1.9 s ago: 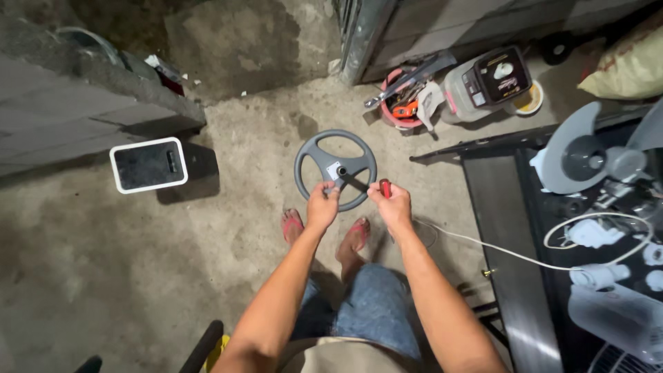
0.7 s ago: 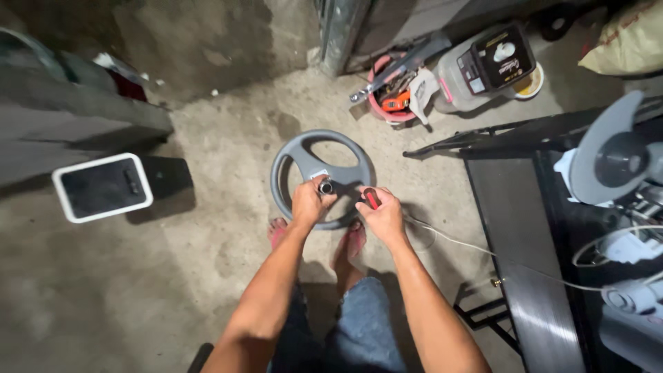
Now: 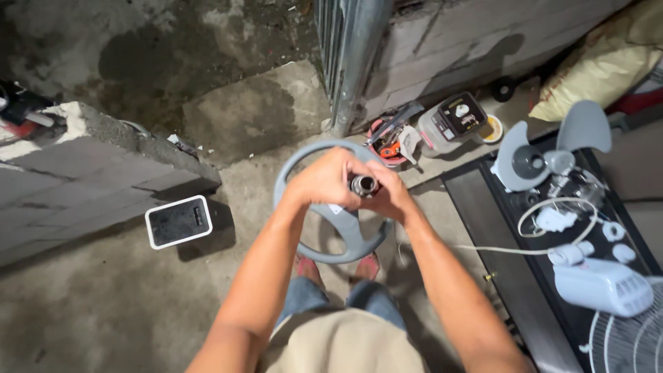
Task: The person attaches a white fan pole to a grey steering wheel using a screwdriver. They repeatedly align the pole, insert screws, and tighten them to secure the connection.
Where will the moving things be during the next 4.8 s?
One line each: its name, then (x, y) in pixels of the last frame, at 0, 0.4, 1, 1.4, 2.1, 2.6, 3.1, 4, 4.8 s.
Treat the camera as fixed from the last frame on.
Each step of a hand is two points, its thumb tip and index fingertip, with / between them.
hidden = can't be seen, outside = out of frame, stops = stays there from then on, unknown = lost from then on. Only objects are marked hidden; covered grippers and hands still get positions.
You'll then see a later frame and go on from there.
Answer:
grey wheel-shaped fan base: (334, 207) (348, 232) (364, 201) (379, 199) (380, 212) (368, 209) (365, 213) (377, 218) (379, 210)
white fan pole: (354, 190) (378, 180) (441, 140) (468, 143) (475, 155) (470, 162) (465, 160) (463, 168) (479, 142)
red-handled screwdriver: (377, 193) (397, 186) (466, 154) (502, 159) (513, 175) (506, 184) (499, 184) (497, 198) (408, 221)
left hand: (360, 202)/(369, 190) (383, 186)/(409, 157) (368, 221)/(372, 219) (378, 215)/(379, 206) (381, 224)/(383, 220) (379, 217)/(380, 218) (374, 228)/(375, 219) (371, 218)/(370, 225) (375, 216)/(379, 221)
right hand: (349, 204)/(355, 178) (364, 196)/(376, 162) (419, 143)/(447, 147) (447, 142)/(480, 146) (453, 158)/(488, 163) (445, 165)/(480, 167) (442, 164)/(475, 166) (438, 183)/(469, 169) (396, 228)/(398, 219)

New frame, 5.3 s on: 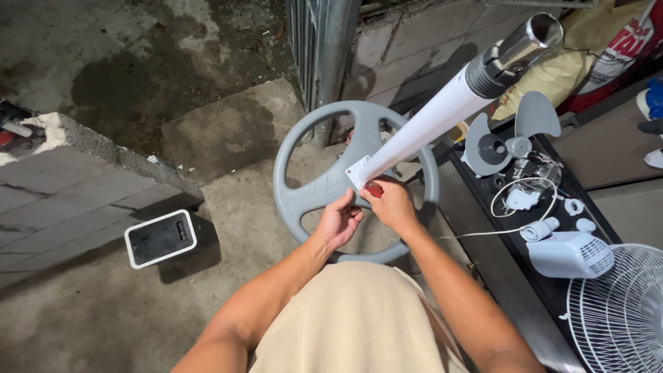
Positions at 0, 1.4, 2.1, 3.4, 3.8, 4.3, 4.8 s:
white fan pole: (435, 116) (431, 103) (398, 92) (426, 114) (416, 113) (403, 111) (399, 110)
red-handled screwdriver: (374, 190) (393, 177) (440, 158) hidden hidden hidden hidden
left hand: (348, 190)/(354, 196) (354, 212)/(353, 207) (344, 208)/(341, 210) (351, 215)/(353, 204) (349, 203)/(347, 197) (350, 205)/(348, 195) (351, 209)/(351, 199)
right hand: (360, 191)/(366, 189) (370, 195)/(394, 187) (420, 153)/(429, 154) (373, 177)/(387, 176) (370, 180)/(382, 174) stops

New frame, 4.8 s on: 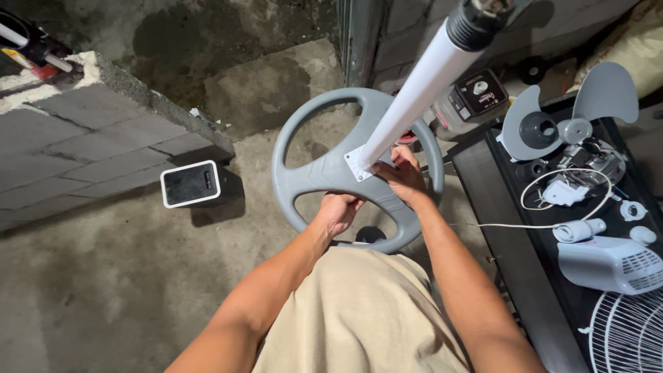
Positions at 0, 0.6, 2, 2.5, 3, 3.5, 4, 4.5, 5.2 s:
white fan pole: (417, 93) (420, 93) (407, 96) (406, 96) (408, 97) (407, 94) (405, 94) (417, 100) (406, 108)
left hand: (355, 195)/(357, 185) (348, 195)/(347, 187) (353, 198)/(353, 187) (354, 193)/(355, 184) (353, 197)/(354, 185) (352, 199)/(353, 191) (340, 194)/(349, 186) (347, 191)/(356, 188) (341, 179)/(359, 179)

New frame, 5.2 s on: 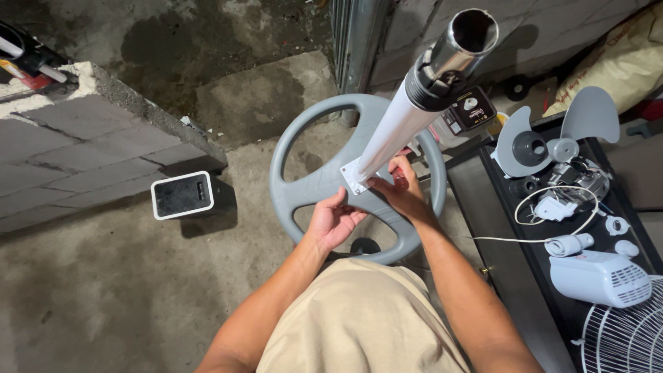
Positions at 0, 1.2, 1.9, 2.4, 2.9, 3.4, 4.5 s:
white fan pole: (406, 119) (403, 108) (413, 107) (416, 104) (412, 105) (411, 107) (430, 116)
left hand: (340, 186)/(358, 187) (353, 201)/(354, 192) (356, 204)/(356, 193) (355, 203)/(353, 190) (347, 209)/(356, 195) (344, 189)/(351, 188) (350, 188)/(353, 184)
right hand: (369, 181)/(387, 172) (370, 181)/(387, 173) (369, 179)/(387, 171) (370, 181)/(388, 173) (370, 181)/(387, 174) (369, 182)/(386, 173) (417, 167)/(433, 169)

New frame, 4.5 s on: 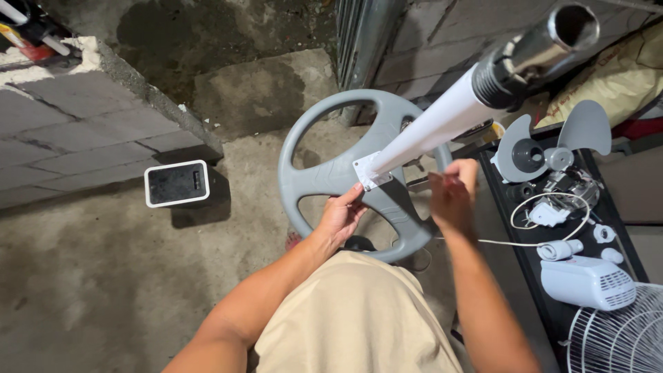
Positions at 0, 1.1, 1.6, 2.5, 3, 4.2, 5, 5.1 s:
white fan pole: (443, 119) (456, 109) (456, 106) (448, 101) (451, 97) (441, 90) (446, 91) (441, 91)
red-handled screwdriver: (445, 180) (395, 184) (386, 185) (384, 179) stops
right hand: (429, 170)/(444, 173) (387, 191)/(406, 173) (389, 190)/(391, 177) (381, 184)/(386, 170) (389, 181)/(397, 169) (386, 175)/(399, 162) (387, 176)/(394, 165) (386, 185)/(389, 169)

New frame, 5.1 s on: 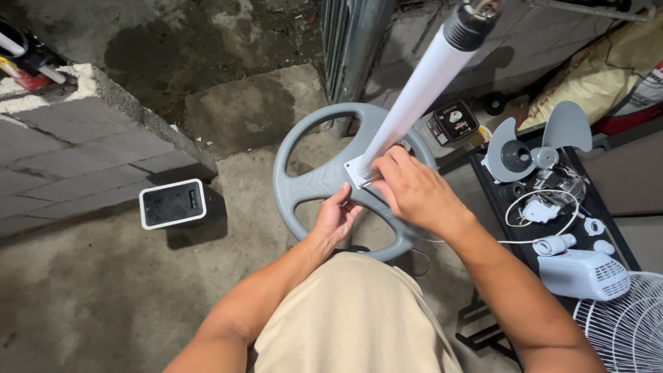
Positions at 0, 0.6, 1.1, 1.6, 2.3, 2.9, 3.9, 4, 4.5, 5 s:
white fan pole: (420, 95) (416, 94) (419, 93) (434, 96) (421, 94) (439, 92) (446, 92) (439, 89) (451, 91) (448, 91)
right hand: (376, 187)/(378, 171) (380, 179)/(381, 167) (373, 179)/(380, 164) (372, 177)/(381, 166) (377, 180)/(381, 164) (375, 179)/(383, 162) (379, 179)/(383, 162) (378, 181)/(379, 166) (373, 180)/(379, 169) (380, 173)/(385, 160)

